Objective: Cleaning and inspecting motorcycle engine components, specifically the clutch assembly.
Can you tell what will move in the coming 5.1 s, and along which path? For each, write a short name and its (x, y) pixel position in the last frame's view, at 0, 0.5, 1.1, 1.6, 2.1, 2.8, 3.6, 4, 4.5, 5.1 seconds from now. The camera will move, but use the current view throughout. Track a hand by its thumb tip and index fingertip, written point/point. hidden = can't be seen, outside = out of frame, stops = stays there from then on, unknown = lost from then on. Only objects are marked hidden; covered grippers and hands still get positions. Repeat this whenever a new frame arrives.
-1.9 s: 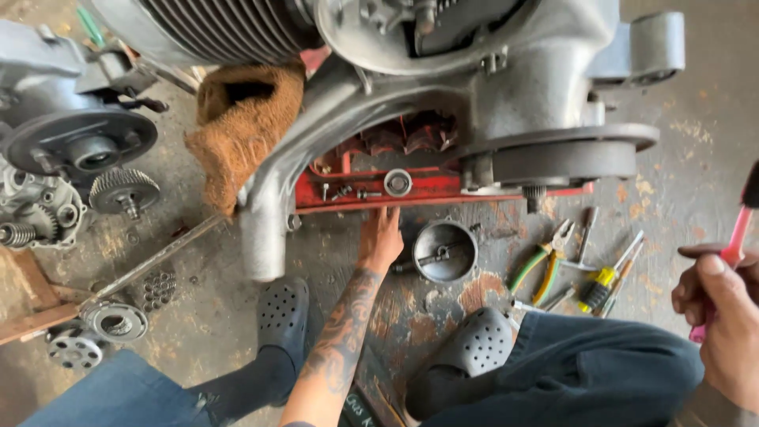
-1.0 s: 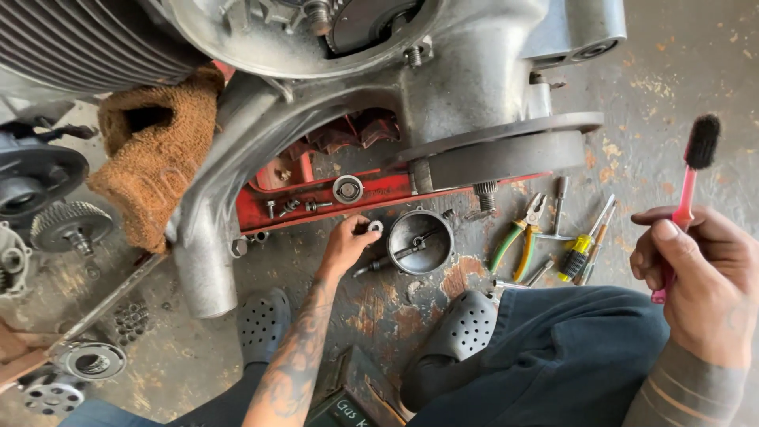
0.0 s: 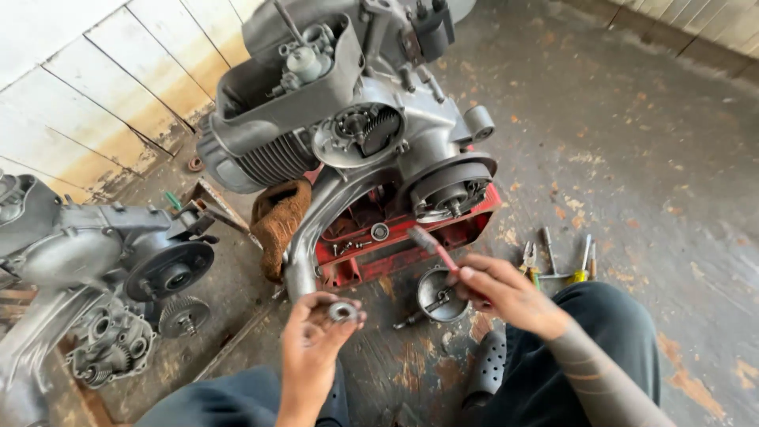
red-handled cleaning brush: (444, 255) (402, 284) (368, 292) (361, 292) (359, 295) (343, 300) (339, 342) (396, 298) (560, 163) (597, 170)
small steel pinion gear: (343, 312) (370, 287) (327, 295) (308, 301) (308, 295) (308, 312) (320, 331) (326, 324) (394, 268) (420, 215)
left hand: (350, 324)/(338, 302) (383, 313)/(366, 278) (337, 318)/(320, 284) (317, 322)/(299, 290) (317, 319)/(300, 283) (318, 331)/(292, 287) (328, 349)/(305, 308) (336, 344)/(317, 312) (406, 269)/(401, 263) (432, 222)/(420, 214)
right hand: (466, 272)/(451, 284) (413, 296)/(421, 304) (374, 304)/(387, 308) (372, 304)/(381, 304) (372, 308)/(376, 305) (364, 312)/(365, 304) (357, 350)/(359, 344) (414, 307)/(418, 304) (560, 178)/(544, 182) (597, 185)/(584, 185)

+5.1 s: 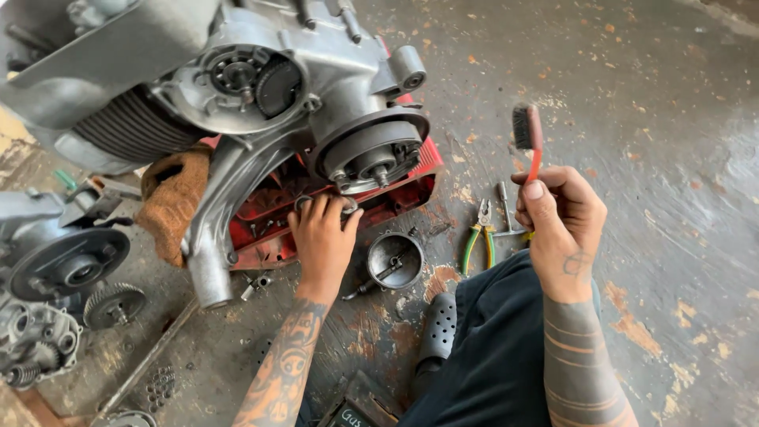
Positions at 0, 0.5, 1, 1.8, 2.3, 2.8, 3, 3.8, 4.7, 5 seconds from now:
red-handled cleaning brush: (535, 164) (525, 178) (545, 161) (589, 325) (523, 293) (552, 286) (551, 290) (661, 247) (377, 312) (366, 344)
small steel pinion gear: (349, 205) hidden hidden (364, 187) stops
short steel socket tool: hidden hidden hidden (523, 308) (511, 296) (537, 287) (540, 290) (536, 304) hidden hidden
left hand: (362, 214)/(346, 208) (360, 213)/(347, 210) (360, 225)/(350, 210) (321, 333)/(316, 330) (287, 340)/(281, 338) (260, 336)/(255, 334) (257, 335)/(251, 333) (183, 384)/(181, 393) (313, 380)/(372, 383) (380, 412)/outside
right hand: (533, 184)/(521, 181) (525, 196)/(514, 192) (544, 177)/(526, 177) (576, 330)/(571, 330) (518, 309)/(526, 305) (544, 301)/(551, 303) (545, 304)/(550, 305) (619, 241)/(634, 253) (364, 326)/(374, 329) (356, 356)/(359, 357)

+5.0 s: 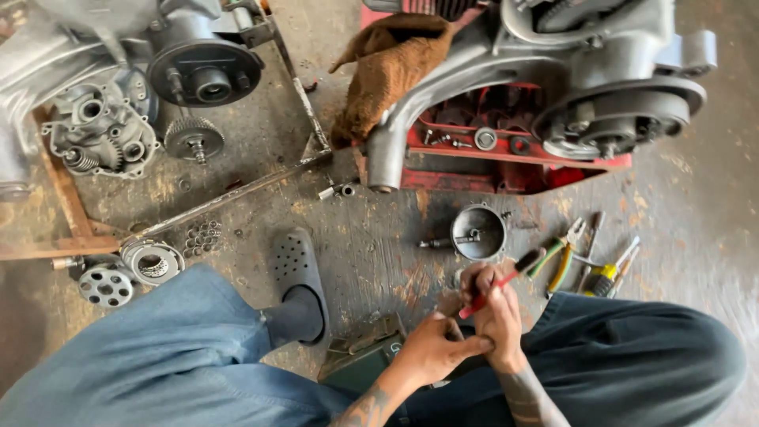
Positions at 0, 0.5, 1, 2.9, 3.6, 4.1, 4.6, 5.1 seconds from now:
red-handled cleaning brush: (502, 282) (475, 260) (440, 245) hidden hidden hidden hidden (339, 183)
left hand: (489, 346)/(450, 360) (467, 318)/(446, 334) (439, 331)/(460, 312) (146, 361)/(132, 297) unknown
right hand: (490, 289)/(484, 292) (480, 257)/(466, 274) (426, 253)/(431, 268) unknown

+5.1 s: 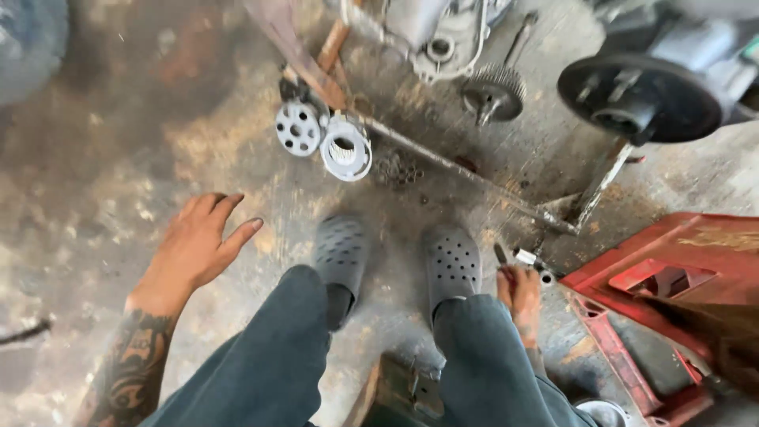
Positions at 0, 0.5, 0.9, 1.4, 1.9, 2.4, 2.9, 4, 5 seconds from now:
red-handled cleaning brush: (506, 269) (519, 321) (507, 320) (504, 309) hidden hidden hidden hidden hidden
round clutch basket with holes: (298, 128) (298, 128) (286, 145) (267, 160) (377, 234) (383, 223) (382, 227) (375, 221) (375, 221)
small metal spring cup: hidden hidden hidden hidden hidden (384, 190) (384, 190) (373, 204) (384, 220)
left hand: (253, 227)/(241, 201) (304, 175)/(264, 125) (305, 173)/(266, 126) (287, 189)/(239, 139) (360, 223)/(384, 239) (373, 235)/(365, 232) (372, 241)/(359, 231) (365, 216)/(369, 210) (380, 232)/(384, 225)
right hand: (497, 280)/(501, 272) (501, 323)/(511, 304) (499, 335)/(515, 317) (507, 296)/(542, 268) (387, 232)/(389, 208) (396, 221)/(398, 202) (401, 238)/(404, 210) (395, 232)/(401, 207) (398, 229)/(397, 208)

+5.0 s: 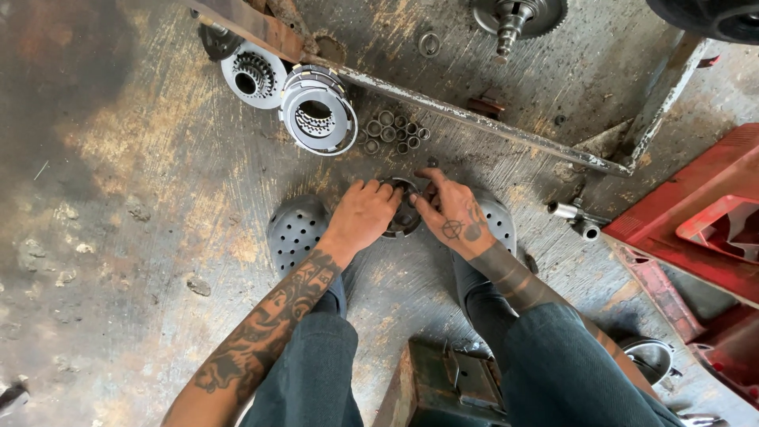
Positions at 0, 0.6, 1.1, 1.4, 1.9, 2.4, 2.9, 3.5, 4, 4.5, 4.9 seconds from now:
small metal spring cup: (372, 146) (367, 151) (362, 155) (372, 197) (375, 185) stops
small metal spring cup: (374, 128) (374, 128) (374, 128) (374, 128) (374, 128) (374, 128) (374, 128) (374, 128) (374, 128) (364, 138) (357, 146)
left hand: (394, 200)/(399, 191) (369, 150)/(375, 147) (362, 162)/(366, 159) (370, 203)/(376, 202) (375, 198)/(382, 192) (374, 191)/(379, 186) (382, 194)/(383, 196) (266, 167)/(256, 176) (360, 149)/(366, 133) (354, 142)/(357, 137) (362, 163)/(362, 164)

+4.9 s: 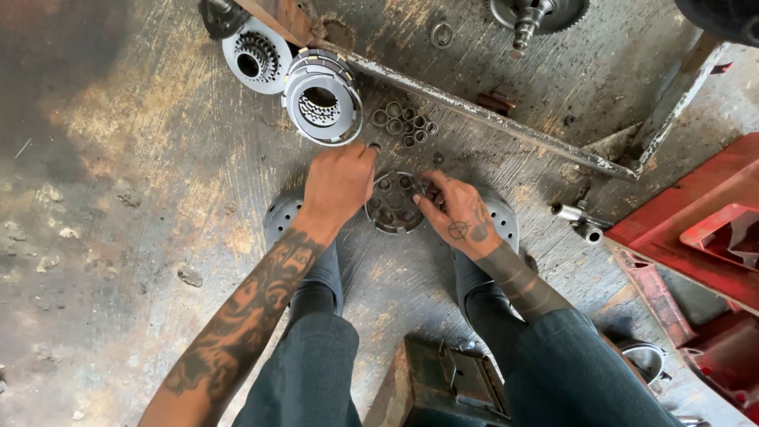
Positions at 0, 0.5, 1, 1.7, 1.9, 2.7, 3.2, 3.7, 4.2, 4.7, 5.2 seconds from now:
small metal spring cup: (374, 148) (377, 202) (377, 204) (379, 204) (385, 195) stops
small metal spring cup: (379, 117) (379, 117) (379, 117) (379, 117) (379, 117) (379, 117) (379, 117) (379, 117) (379, 117) (369, 133) (359, 139)
left hand: (367, 162)/(367, 163) (374, 211)/(373, 216) (370, 216)/(373, 205) (370, 236)/(375, 203) (364, 221)/(362, 195) (357, 209)/(355, 184) (361, 217)/(364, 191) (358, 212)/(365, 185) (359, 215)/(358, 190) (362, 151)/(371, 136) (356, 146)/(358, 142)
right hand: (422, 197)/(420, 171) (421, 198)/(417, 172) (419, 197)/(419, 170) (417, 202)/(422, 168) (401, 230)/(413, 178) (402, 241)/(401, 173) (397, 230)/(417, 164) (390, 236)/(414, 165) (396, 240)/(414, 173) (409, 222)/(424, 182) (407, 220)/(422, 180)

